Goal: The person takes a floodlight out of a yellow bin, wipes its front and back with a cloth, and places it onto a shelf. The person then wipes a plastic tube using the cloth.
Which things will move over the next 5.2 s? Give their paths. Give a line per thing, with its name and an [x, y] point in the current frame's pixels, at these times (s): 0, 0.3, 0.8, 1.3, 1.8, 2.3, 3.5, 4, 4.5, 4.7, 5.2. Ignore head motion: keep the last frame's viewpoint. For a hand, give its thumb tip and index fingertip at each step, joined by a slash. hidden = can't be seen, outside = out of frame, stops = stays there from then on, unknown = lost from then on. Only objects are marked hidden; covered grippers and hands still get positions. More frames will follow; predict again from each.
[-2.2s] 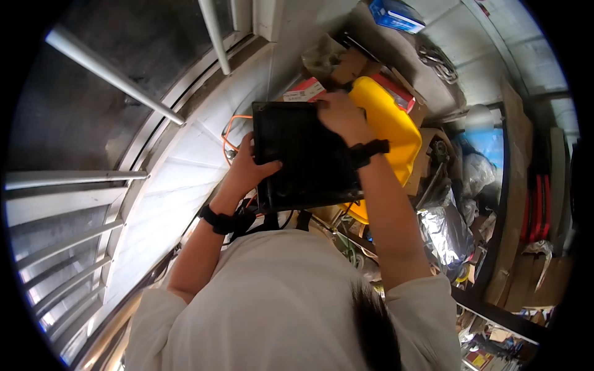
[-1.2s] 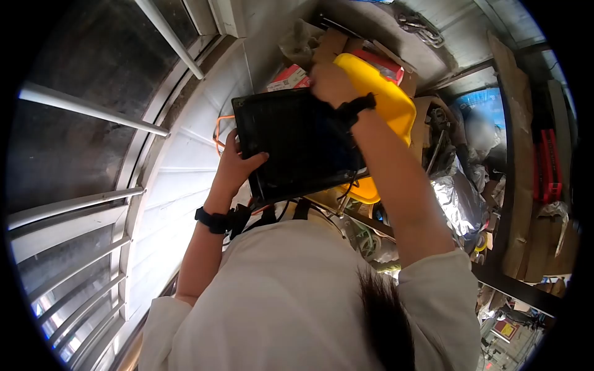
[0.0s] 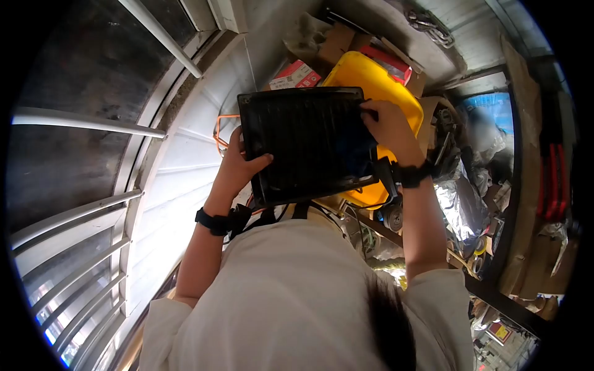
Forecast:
black floodlight with orange cord: [306, 144] [306, 143] [307, 144] [308, 141] [304, 144] [310, 141] [235, 75] [156, 165] [147, 226] [147, 237] [154, 226]
dark blue cloth: [355, 144] [354, 144] [359, 143] [361, 127] [352, 143] [425, 207] [372, 215] [323, 200] hidden hidden hidden
left hand: [270, 157]/[250, 128] [270, 157]/[249, 126] [267, 158]/[248, 124] [269, 159]/[249, 126] [268, 156]/[249, 128] [268, 155]/[252, 134] [138, 156]/[155, 114] [126, 297]/[120, 261] [145, 323]/[139, 297] [147, 328]/[140, 302] [135, 319]/[132, 288]
right hand: [364, 114]/[363, 106] [361, 106]/[358, 101] [366, 121]/[364, 114] [356, 78]/[357, 70] [342, 104]/[339, 96] [462, 186]/[468, 173] [369, 184]/[378, 169] [282, 204]/[280, 180] [269, 170]/[266, 157] [262, 163]/[264, 159] [238, 210]/[245, 204]

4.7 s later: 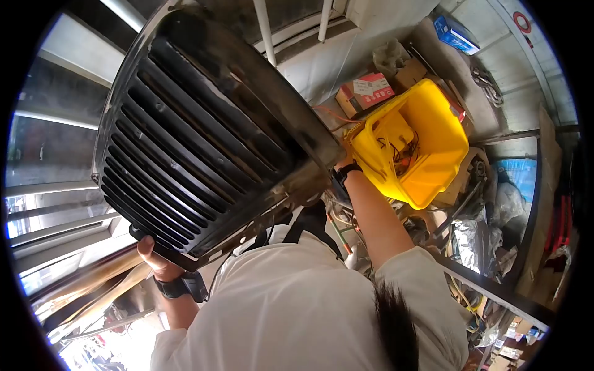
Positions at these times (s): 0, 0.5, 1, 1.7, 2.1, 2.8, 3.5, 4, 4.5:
black floodlight with orange cord: [206, 144] [224, 133] [234, 151] [380, 340] [406, 366] [463, 340] [474, 302] stops
dark blue cloth: hidden hidden [350, 319] [367, 370] hidden hidden [445, 313] [443, 330] [437, 355]
left hand: [147, 237]/[154, 207] [141, 218]/[157, 184] [163, 265]/[167, 224] [341, 356]/[359, 344] [385, 365]/[397, 370] [423, 342]/[439, 343] [398, 335]/[410, 328] [395, 331]/[405, 322] [405, 340]/[423, 328]
right hand: [323, 145]/[326, 142] [335, 140]/[340, 140] [363, 298]/[361, 294] [399, 360]/[384, 359] [411, 370]/[408, 359] [465, 350]/[468, 341] [479, 302]/[479, 294] [461, 321]/[462, 320] [444, 350]/[451, 351]

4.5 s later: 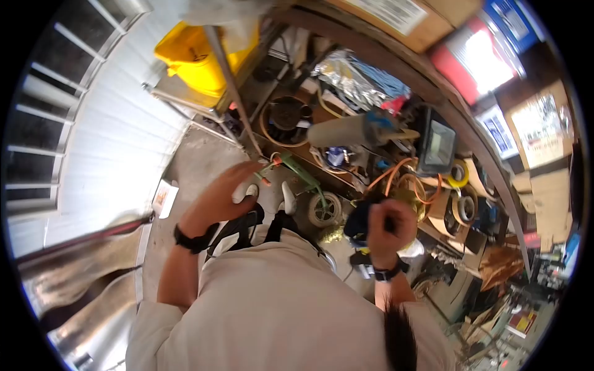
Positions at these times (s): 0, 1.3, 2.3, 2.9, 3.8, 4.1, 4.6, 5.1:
dark blue cloth: [362, 223] [140, 88] [248, 58] [224, 54] [151, 17] [155, 8] [158, 19] [148, 28]
translucent plastic tube: hidden [162, 54] [189, 46] outside [201, 5] outside outside [200, 7]
left hand: [250, 198]/[262, 164] [122, 103]/[122, 87] [173, 35]/[174, 34] outside/[144, 0] [148, 34]/[159, 36] [148, 39]/[160, 35] [153, 46]/[162, 38] [146, 51]/[148, 38]
right hand: [372, 206]/[389, 201] [161, 85]/[160, 74] [243, 56]/[257, 57] [231, 42]/[246, 41] [153, 12]/[157, 9] [160, 2]/outside [173, 4]/[169, 2] [154, 20]/[161, 13]

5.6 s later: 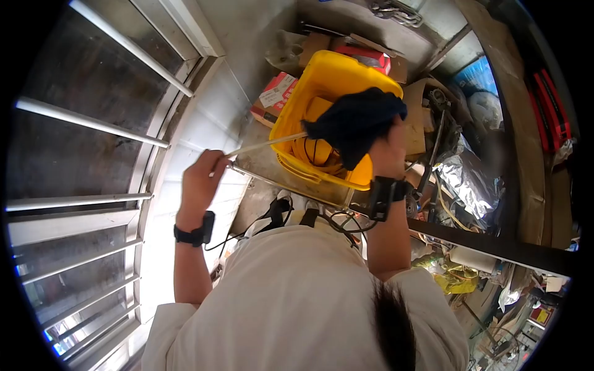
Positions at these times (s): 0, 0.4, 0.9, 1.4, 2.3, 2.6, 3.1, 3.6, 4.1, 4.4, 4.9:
dark blue cloth: [360, 121] [329, 141] [317, 129] [348, 123] [206, 210] [209, 231] [301, 168] [320, 250] [231, 252] [240, 247] [242, 256]
translucent plastic tube: [278, 140] [258, 173] [243, 167] [228, 171] [242, 314] [192, 308] [193, 277] [203, 312] [236, 287] [238, 289] [249, 310]
left hand: [225, 160]/[222, 157] [235, 177]/[238, 157] [232, 176]/[223, 153] [128, 226]/[146, 226] [244, 250]/[230, 232] [215, 287]/[216, 279] [180, 320]/[180, 317] [188, 284]/[187, 278] [227, 280]/[217, 253] [234, 283]/[236, 253] [258, 277]/[256, 260]
right hand: [396, 104]/[382, 91] [353, 116]/[336, 109] [352, 101]/[336, 89] [375, 97]/[355, 87] [200, 223]/[196, 207] [197, 204]/[197, 194] [291, 157]/[297, 130] [327, 241]/[324, 211] [224, 251]/[229, 232] [234, 250]/[235, 226] [243, 249]/[234, 233]

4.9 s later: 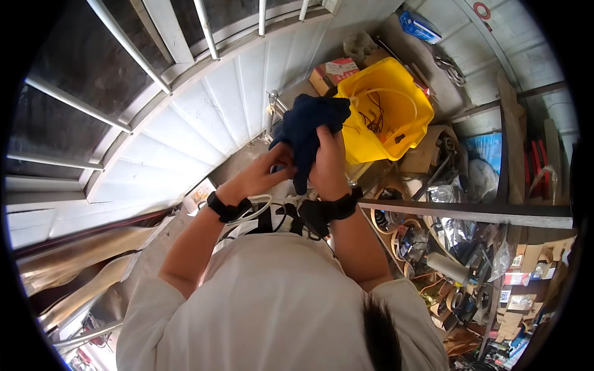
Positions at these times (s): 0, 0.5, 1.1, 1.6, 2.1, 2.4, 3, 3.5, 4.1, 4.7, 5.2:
dark blue cloth: [308, 130] [311, 136] [320, 140] [283, 151] [309, 152] [317, 146] [295, 152] [307, 167] [325, 171] [316, 119] [373, 109]
translucent plastic tube: [260, 206] [254, 196] [213, 202] [255, 157] [295, 135] [303, 127] [275, 137] [291, 154] [308, 128] [308, 134] [317, 123]
left hand: [293, 171]/[294, 158] [251, 200]/[253, 201] [200, 103]/[205, 111] [223, 92]/[225, 100] [280, 94]/[281, 98] [295, 153]/[294, 148] [289, 155]/[275, 155] [291, 173]/[289, 160] [312, 137]/[311, 132] [300, 132]/[298, 123] [281, 149]/[271, 142]
right hand: [320, 120]/[316, 106] [333, 118]/[323, 107] [345, 118]/[332, 109] [278, 149]/[284, 126] [300, 151]/[312, 126] [334, 130]/[324, 124] [299, 138]/[298, 130] [312, 157]/[315, 160] [343, 166]/[341, 155] [319, 108]/[322, 104] [401, 79]/[391, 79]

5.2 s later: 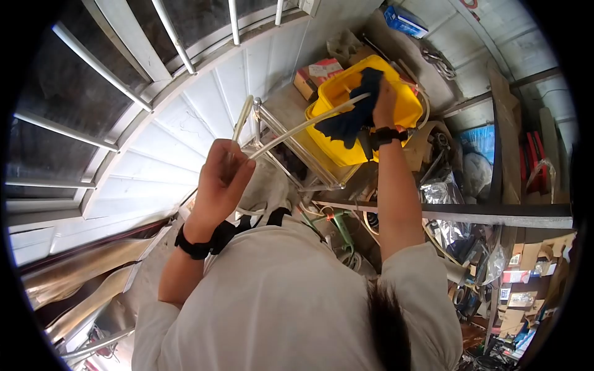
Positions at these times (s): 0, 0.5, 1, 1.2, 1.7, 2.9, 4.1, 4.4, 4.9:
dark blue cloth: [355, 111] [327, 119] [322, 131] [353, 112] [360, 192] hidden [327, 139] [326, 117] [312, 129]
translucent plastic tube: [292, 132] [294, 131] [291, 134] [288, 124] [297, 136] [325, 129] [307, 160] [292, 151] [295, 147]
left hand: [251, 164]/[240, 158] [275, 150]/[276, 149] [262, 142]/[268, 141] [254, 140]/[258, 139] [260, 143]/[263, 139] [313, 193]/[312, 154] [297, 191]/[296, 185] [268, 188]/[269, 180] [289, 173]/[279, 176]
right hand: [382, 78]/[373, 78] [347, 91]/[341, 99] [339, 100]/[337, 108] [384, 107]/[378, 105] [369, 178]/[377, 170] [296, 179]/[297, 157] [354, 113]/[364, 108] [344, 96]/[336, 95] [328, 101]/[325, 97]

